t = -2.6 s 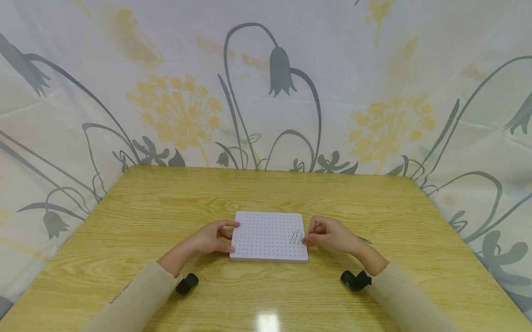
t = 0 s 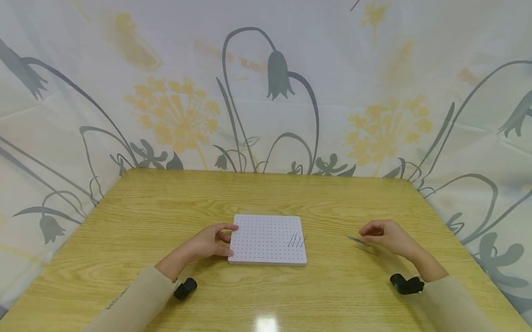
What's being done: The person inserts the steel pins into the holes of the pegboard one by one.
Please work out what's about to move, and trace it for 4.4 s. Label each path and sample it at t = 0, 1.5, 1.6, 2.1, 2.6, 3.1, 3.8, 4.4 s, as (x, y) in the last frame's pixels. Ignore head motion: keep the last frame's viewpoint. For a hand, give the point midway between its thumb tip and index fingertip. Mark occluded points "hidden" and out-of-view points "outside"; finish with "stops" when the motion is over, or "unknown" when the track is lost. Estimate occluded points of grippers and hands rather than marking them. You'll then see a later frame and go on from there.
thin steel pin: (357, 240) (356, 240) (357, 239) (356, 229) (344, 233) (329, 237) (313, 242) (300, 244)
right hand: (361, 234) (356, 239) (356, 238) (352, 229) (342, 231) (329, 233) (314, 239) (303, 245)

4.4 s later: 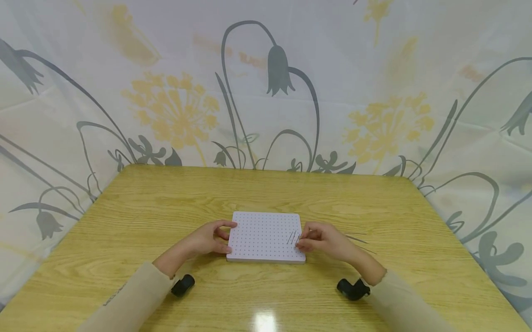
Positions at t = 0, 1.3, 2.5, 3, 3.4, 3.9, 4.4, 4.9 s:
right hand: (302, 243) (292, 244) (313, 241) (330, 237) (344, 234) (357, 232) stops

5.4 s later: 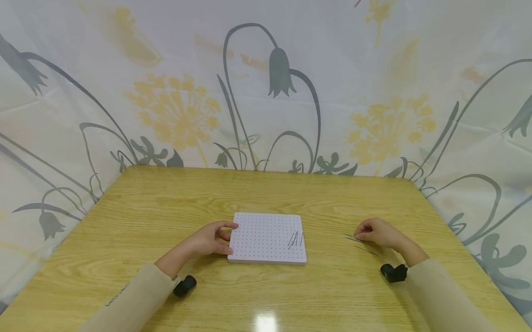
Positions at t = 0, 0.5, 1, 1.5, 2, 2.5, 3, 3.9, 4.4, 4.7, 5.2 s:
thin steel pin: (357, 238) (359, 235) (358, 221) (345, 229) (329, 234) (318, 238) (307, 240) (296, 242) stops
right hand: (356, 236) (357, 232) (355, 222) (344, 228) (330, 231) (319, 235) (307, 242) (295, 242) (295, 245) (297, 244) (304, 242)

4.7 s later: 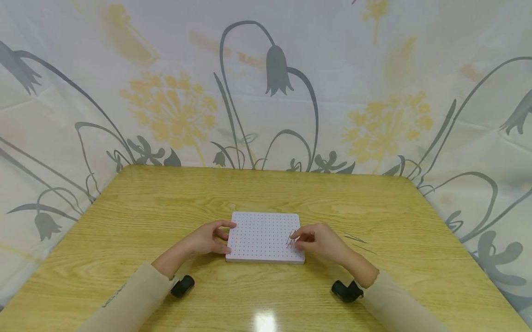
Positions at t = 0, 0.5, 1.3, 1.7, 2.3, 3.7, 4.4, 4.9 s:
thin steel pin: (367, 249) (367, 249) (367, 249) (367, 249) (367, 249) (363, 250) (355, 238) (341, 236)
right hand: (295, 243) (302, 241) (327, 236) (338, 235) (353, 235) (362, 249) (353, 234) (342, 233)

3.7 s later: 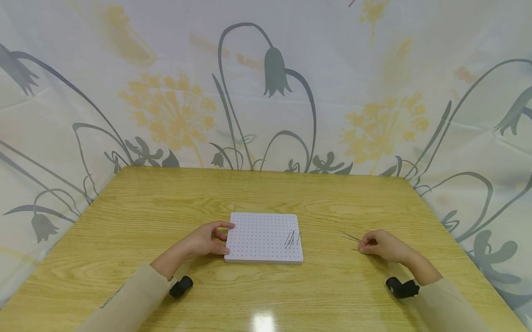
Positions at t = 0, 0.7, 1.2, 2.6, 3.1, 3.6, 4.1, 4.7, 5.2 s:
thin steel pin: (361, 250) (353, 238) (339, 236) (306, 242) (299, 242) stops
right hand: (359, 249) (351, 234) (340, 233) (307, 242) (299, 244) (298, 245) (306, 245) (324, 237) (339, 234)

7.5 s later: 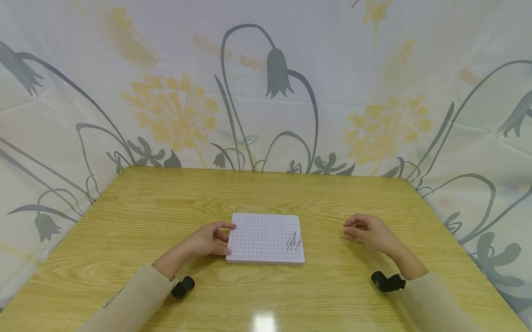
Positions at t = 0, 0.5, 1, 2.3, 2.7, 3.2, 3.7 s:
thin steel pin: (349, 227) (335, 231) (322, 235) (303, 241) stops
right hand: (346, 228) (335, 231) (324, 234) (304, 242) (305, 243) stops

